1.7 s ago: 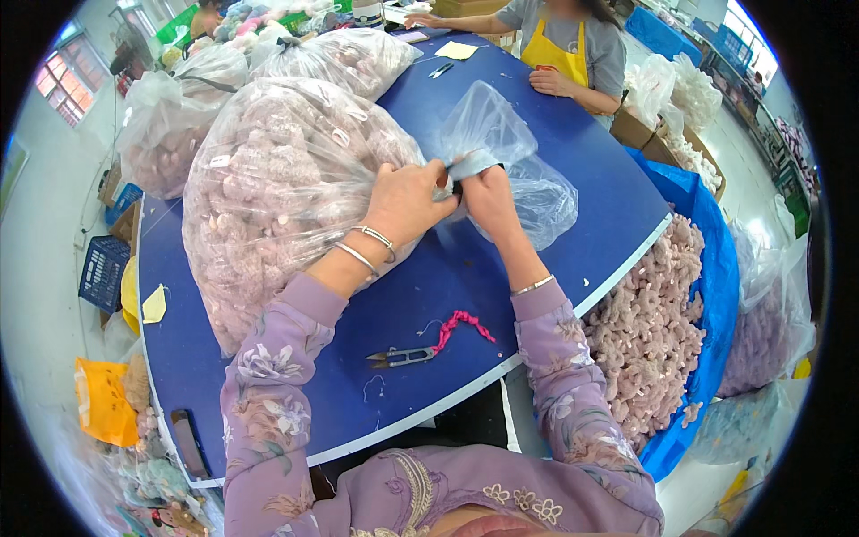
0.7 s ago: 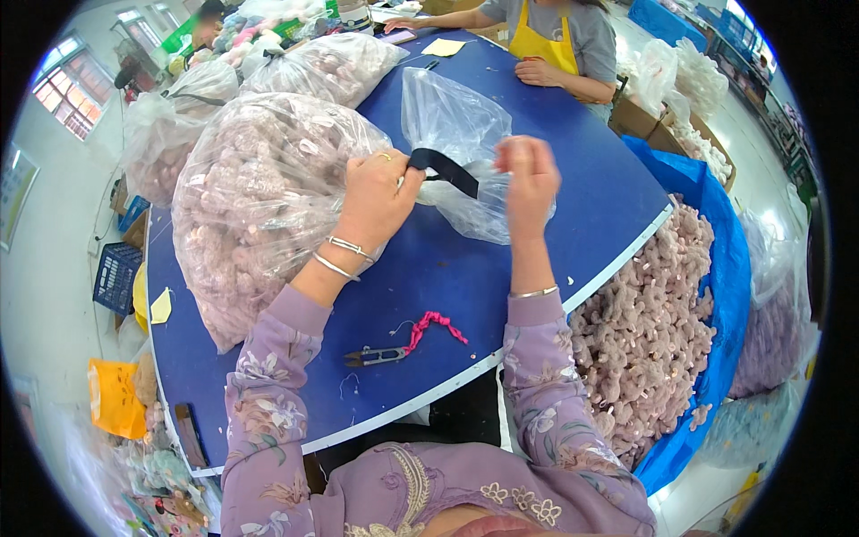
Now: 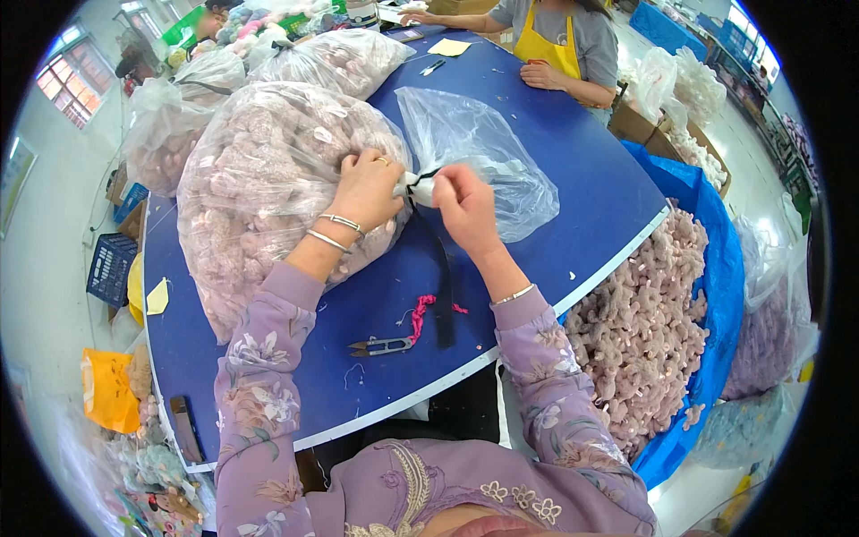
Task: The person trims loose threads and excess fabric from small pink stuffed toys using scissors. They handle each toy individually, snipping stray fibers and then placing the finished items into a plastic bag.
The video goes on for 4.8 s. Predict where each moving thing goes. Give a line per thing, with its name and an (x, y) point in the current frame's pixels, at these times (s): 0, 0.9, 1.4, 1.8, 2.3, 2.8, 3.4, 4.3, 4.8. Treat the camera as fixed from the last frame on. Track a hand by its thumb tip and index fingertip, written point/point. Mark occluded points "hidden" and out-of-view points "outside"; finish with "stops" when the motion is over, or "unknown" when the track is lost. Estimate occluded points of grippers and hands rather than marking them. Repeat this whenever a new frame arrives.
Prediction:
large clear plastic bag: (293, 188) (296, 191) (295, 187) (289, 191) (290, 187) (292, 186) (296, 194) (340, 181) (372, 68)
black ribbon tie with white tag: (427, 201) (409, 186) (442, 190) (442, 180) (409, 170) (635, 138) (593, 221) stops
heap of pink stuffed toys: (275, 201) (275, 201) (275, 201) (275, 201) (275, 201) (275, 201) (275, 201) (326, 188) (378, 100)
left hand: (399, 197)/(399, 176) (409, 191)/(399, 179) (407, 196)/(412, 184) (409, 197)/(418, 184) (408, 174)/(401, 178) (377, 166)/(379, 170) (169, 160)/(177, 162) (250, 147)/(255, 142) unknown
right hand: (439, 182)/(437, 182) (420, 191)/(418, 186) (468, 182)/(470, 175) (505, 150)/(508, 157) (492, 166)/(499, 162) (693, 138)/(687, 140) (574, 235)/(563, 230) (564, 248)/(560, 246) (559, 245)/(555, 244)

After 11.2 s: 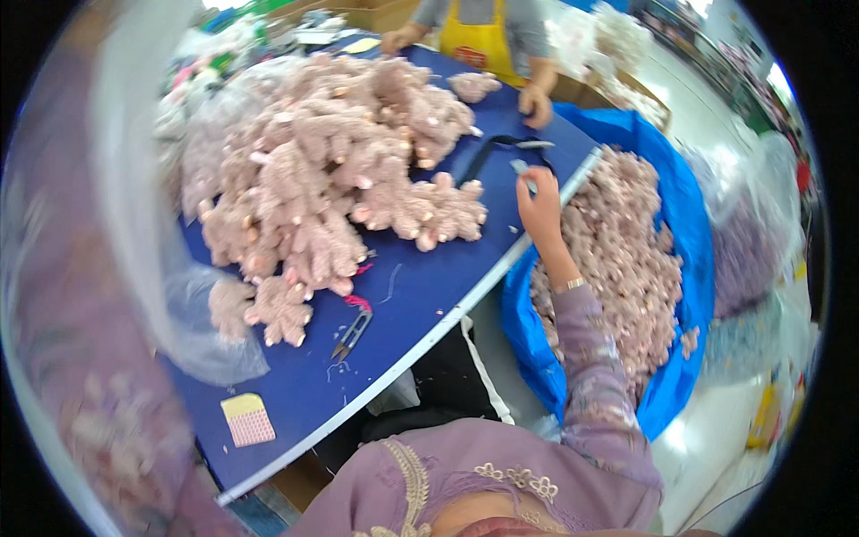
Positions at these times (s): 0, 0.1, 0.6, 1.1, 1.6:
large clear plastic bag: (161, 228) (225, 156) (223, 170) (266, 118) (265, 52)
left hand: outside outside (237, 57)/(222, 43) (244, 47)/(243, 38) (356, 49)/(342, 34)
right hand: (522, 182)/(524, 178) (501, 208)/(504, 203) (494, 210)/(497, 210) stops

